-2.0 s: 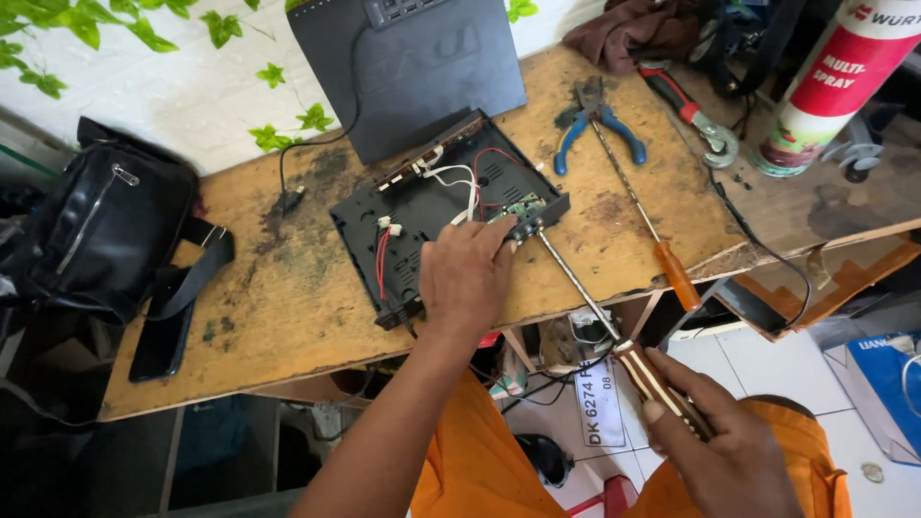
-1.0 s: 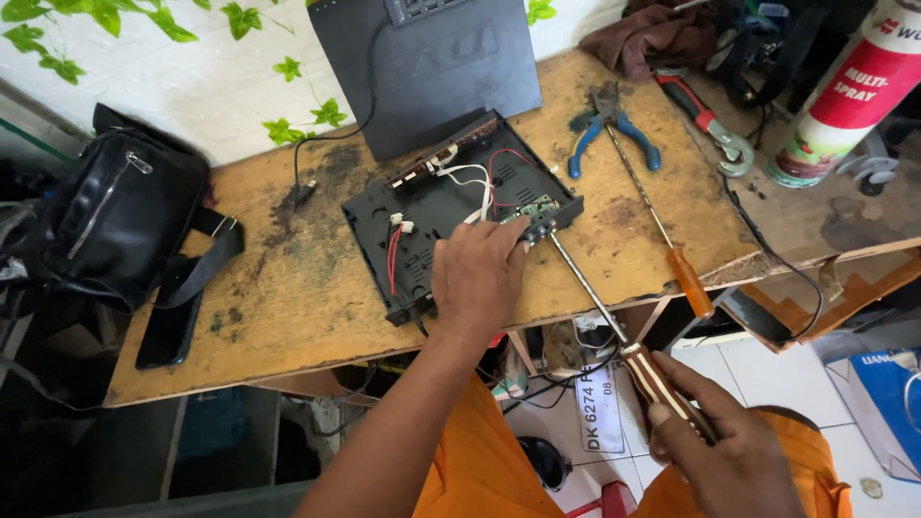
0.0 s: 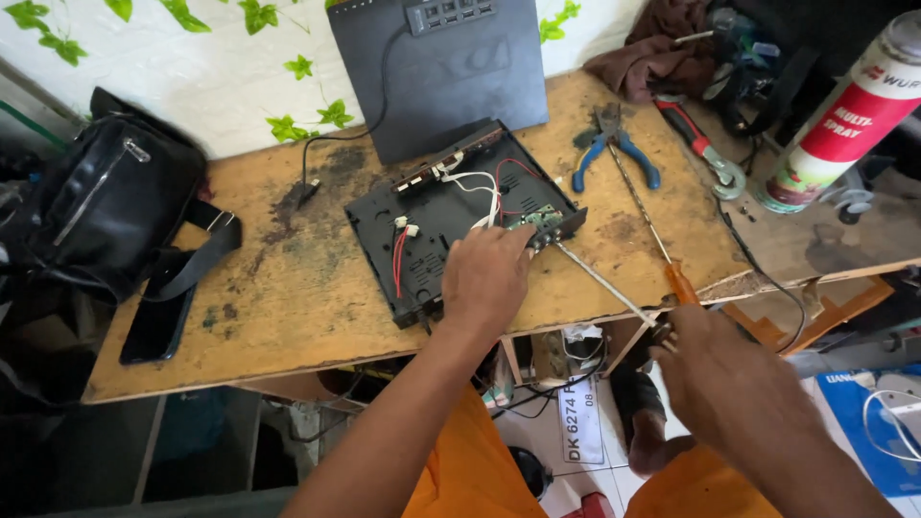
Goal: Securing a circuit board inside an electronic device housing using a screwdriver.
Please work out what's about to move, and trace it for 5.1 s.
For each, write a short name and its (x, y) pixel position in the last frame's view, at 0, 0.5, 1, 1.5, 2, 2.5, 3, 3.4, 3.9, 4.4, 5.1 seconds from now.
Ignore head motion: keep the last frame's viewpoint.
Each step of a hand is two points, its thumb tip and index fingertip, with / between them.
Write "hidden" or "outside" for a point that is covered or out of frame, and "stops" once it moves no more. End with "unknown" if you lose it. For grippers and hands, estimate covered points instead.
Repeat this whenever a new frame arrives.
screwdriver with brown and cream handle: (658, 328) (632, 345) (625, 375) (642, 347) (635, 338) (631, 345) (642, 352) (648, 358) (637, 368) (651, 359) (612, 310)
left hand: (526, 251)/(528, 230) (525, 260)/(531, 241) (526, 262)/(531, 240) (526, 260)/(530, 238) (534, 265)/(532, 241) (532, 264)/(532, 242) (531, 263)/(532, 242) (517, 258)/(530, 238) (548, 259)/(551, 236) (548, 260)/(549, 237) (478, 254)/(498, 223)
right hand: (653, 352)/(679, 352) (628, 343)/(602, 328) (619, 346)/(595, 337) (623, 328)/(630, 353) (609, 317)/(627, 342) (597, 315)/(609, 324) (599, 313)/(609, 332) (607, 322)/(613, 324) (594, 322)/(600, 330) (607, 315)/(608, 316) (550, 295)/(532, 281)

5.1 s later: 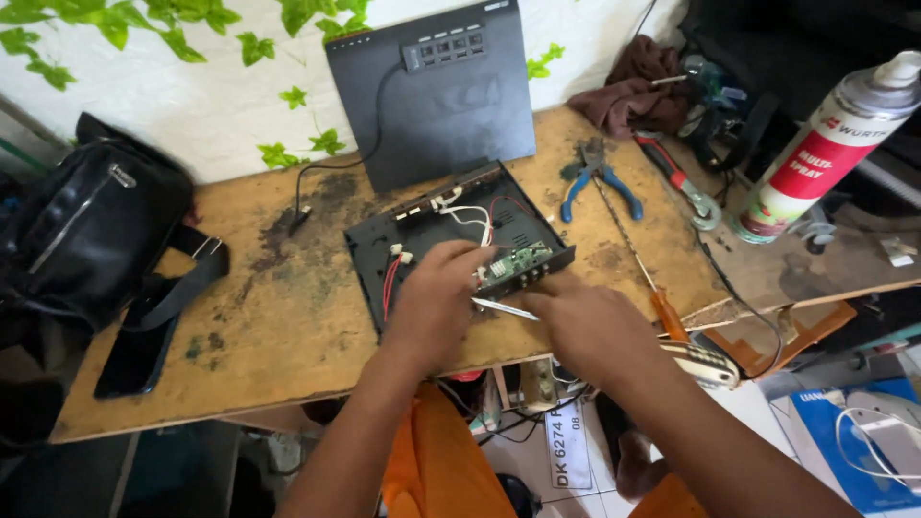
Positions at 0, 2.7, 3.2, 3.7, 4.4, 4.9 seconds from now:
screwdriver with brown and cream handle: (604, 337) hidden hidden hidden (601, 282) (606, 284)
left hand: (474, 283)/(494, 252) (520, 300)/(518, 270) (518, 296)/(521, 274) (501, 282)/(496, 265) (466, 274)/(446, 291) (455, 280)/(443, 268)

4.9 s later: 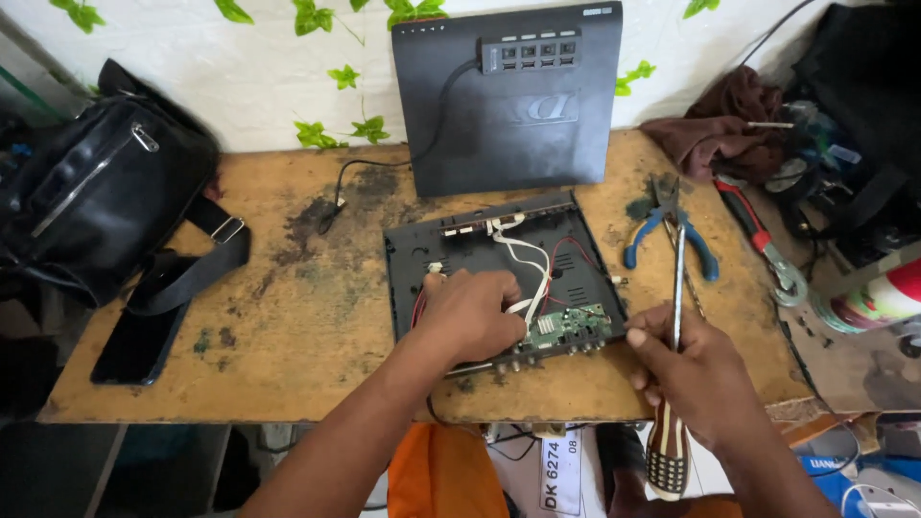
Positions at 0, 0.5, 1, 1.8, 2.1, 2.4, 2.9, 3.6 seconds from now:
screwdriver with brown and cream handle: (675, 357) (657, 355) (655, 354) (643, 344) (638, 339) (599, 356) (579, 352) (625, 353)
left hand: (502, 321)/(493, 308) (522, 337)/(519, 313) (574, 354)/(544, 356) (566, 343)/(548, 358) (496, 373)/(492, 352) (502, 381)/(481, 364) (499, 375)/(481, 365) (524, 378)/(498, 355)
right hand: (632, 331)/(637, 334) (609, 348)/(636, 335) (608, 346)/(641, 343) (607, 353)/(638, 346) (595, 353)/(633, 336) (553, 364)/(582, 321) (537, 366)/(570, 343) (589, 356)/(599, 322)

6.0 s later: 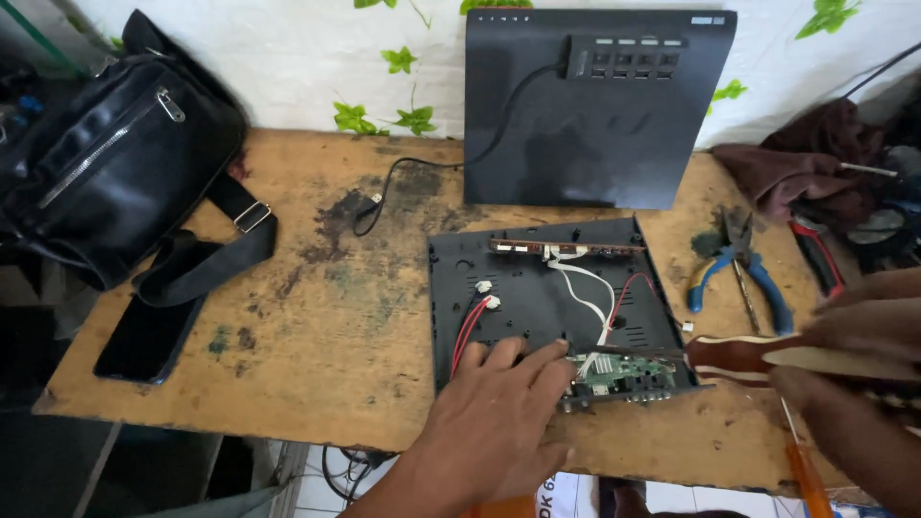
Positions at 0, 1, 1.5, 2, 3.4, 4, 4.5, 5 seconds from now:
screwdriver with brown and cream handle: (712, 358) (704, 342) (704, 340) (697, 336) (685, 344) (686, 345) (690, 342) (693, 338)
left hand: (568, 451)/(568, 373) (568, 457)/(578, 365) (565, 460)/(567, 372) (566, 458)/(572, 372) (565, 343)/(572, 348) (562, 341)/(581, 340) (563, 343)/(575, 340) (569, 345)/(581, 342)
right hand: (808, 369)/(806, 323) (757, 358)/(763, 314) (754, 355)/(762, 315) (749, 351)/(753, 314) (741, 353)/(740, 324) (734, 348)/(727, 337) unknown

